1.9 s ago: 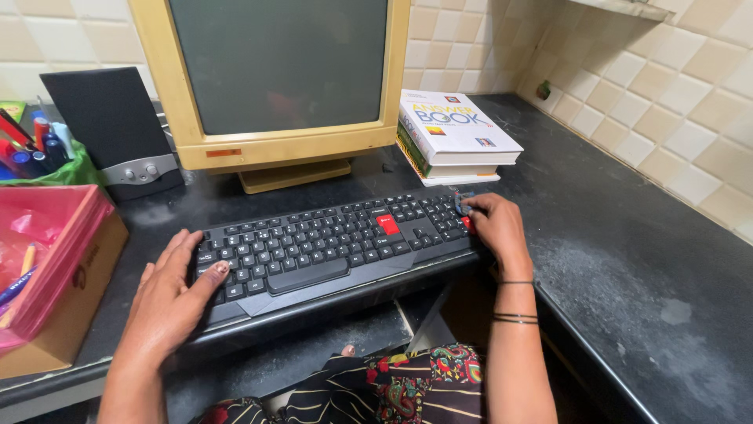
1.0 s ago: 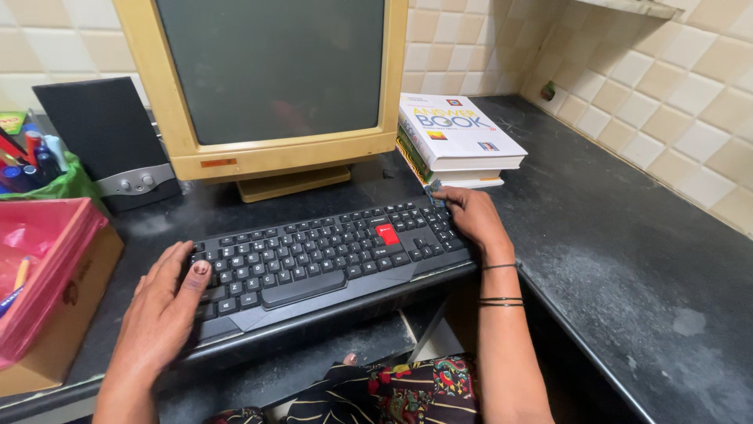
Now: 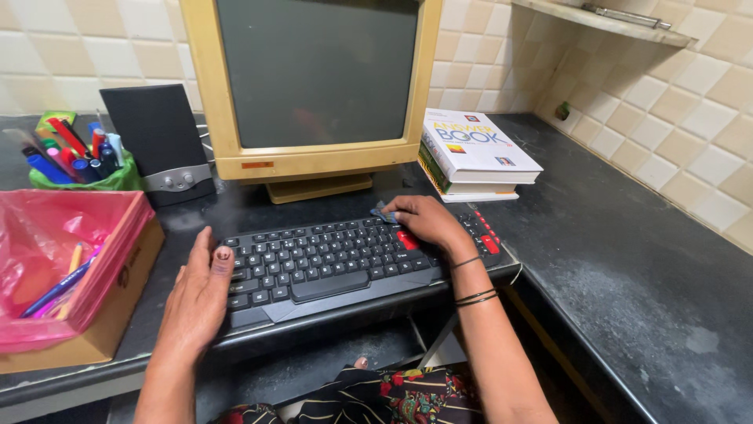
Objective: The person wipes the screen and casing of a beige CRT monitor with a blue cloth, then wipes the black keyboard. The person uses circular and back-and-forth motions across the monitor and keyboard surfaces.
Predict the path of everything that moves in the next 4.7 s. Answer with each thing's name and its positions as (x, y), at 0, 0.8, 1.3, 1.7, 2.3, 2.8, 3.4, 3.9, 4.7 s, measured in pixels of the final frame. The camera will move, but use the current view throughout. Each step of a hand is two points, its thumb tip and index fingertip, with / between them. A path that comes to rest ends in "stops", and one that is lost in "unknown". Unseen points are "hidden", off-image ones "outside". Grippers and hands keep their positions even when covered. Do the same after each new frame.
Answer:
small blue cloth: (386, 214) (325, 222) (291, 227) (255, 231) (219, 252) (233, 244) (223, 287) (238, 236) (304, 227)
left hand: (223, 249)/(205, 230) (222, 247)/(214, 232) (213, 244)/(197, 228) (194, 242)/(170, 224) (186, 244)/(157, 229) (177, 244)/(161, 226) (173, 247)/(175, 225) (177, 242)/(184, 227) (191, 243)/(193, 229)
right hand: (392, 215)/(383, 210) (330, 228)/(322, 221) (297, 231)/(290, 224) (261, 236)/(253, 229) (229, 254)/(199, 232) (242, 273)/(206, 265) (258, 283)/(229, 288) (265, 240)/(235, 227) (325, 246)/(287, 236)

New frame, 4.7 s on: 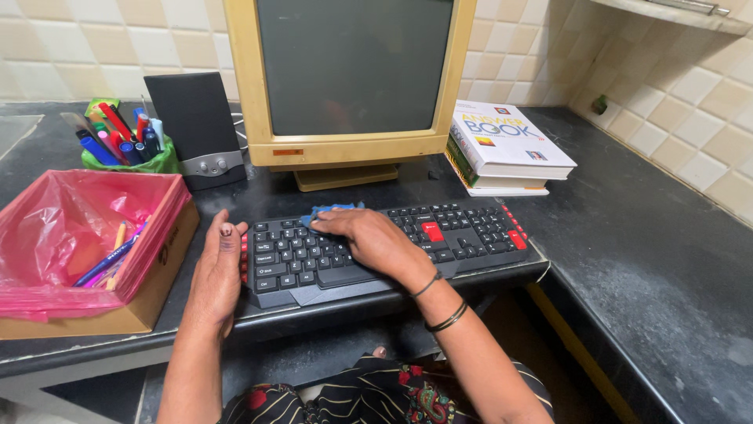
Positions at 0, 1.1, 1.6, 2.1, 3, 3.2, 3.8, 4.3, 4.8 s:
small blue cloth: (331, 213) (405, 205) (458, 200) (493, 201) (440, 217) (431, 217) (387, 223) (366, 223) (346, 223)
left hand: (223, 223)/(223, 211) (231, 224)/(231, 213) (233, 223)/(233, 213) (231, 222)/(232, 212) (233, 225)/(234, 215) (233, 225)/(235, 215) stops
right hand: (350, 232)/(314, 221) (431, 222)/(405, 204) (488, 213)/(464, 195) (509, 216)/(494, 199) (448, 225)/(441, 214) (442, 226)/(432, 216) (400, 238)/(384, 223) (368, 256)/(350, 232) (353, 248)/(329, 227)

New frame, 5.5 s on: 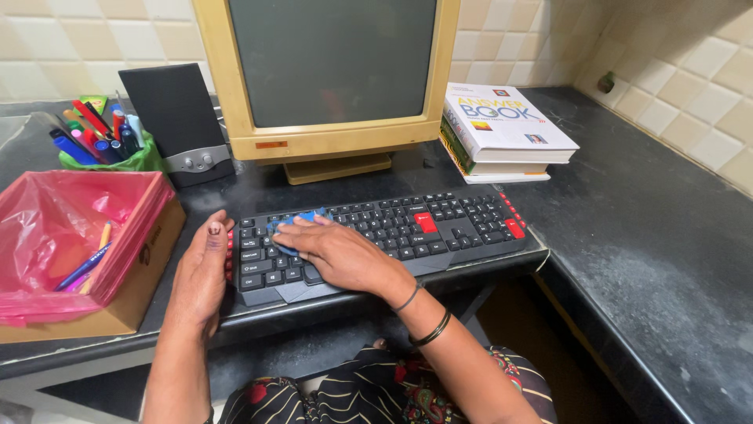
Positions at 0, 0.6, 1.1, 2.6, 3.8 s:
small blue cloth: (295, 227) (265, 239) (265, 254) (354, 245) (512, 226)
left hand: (214, 222)/(224, 213) (212, 223)/(223, 213) (211, 222)/(223, 213) (220, 223)/(226, 214) (254, 244)/(220, 224)
right hand: (303, 255)/(274, 236) (270, 268)/(242, 248) (272, 294)/(251, 272) (360, 273)/(347, 252) (516, 240)/(519, 226)

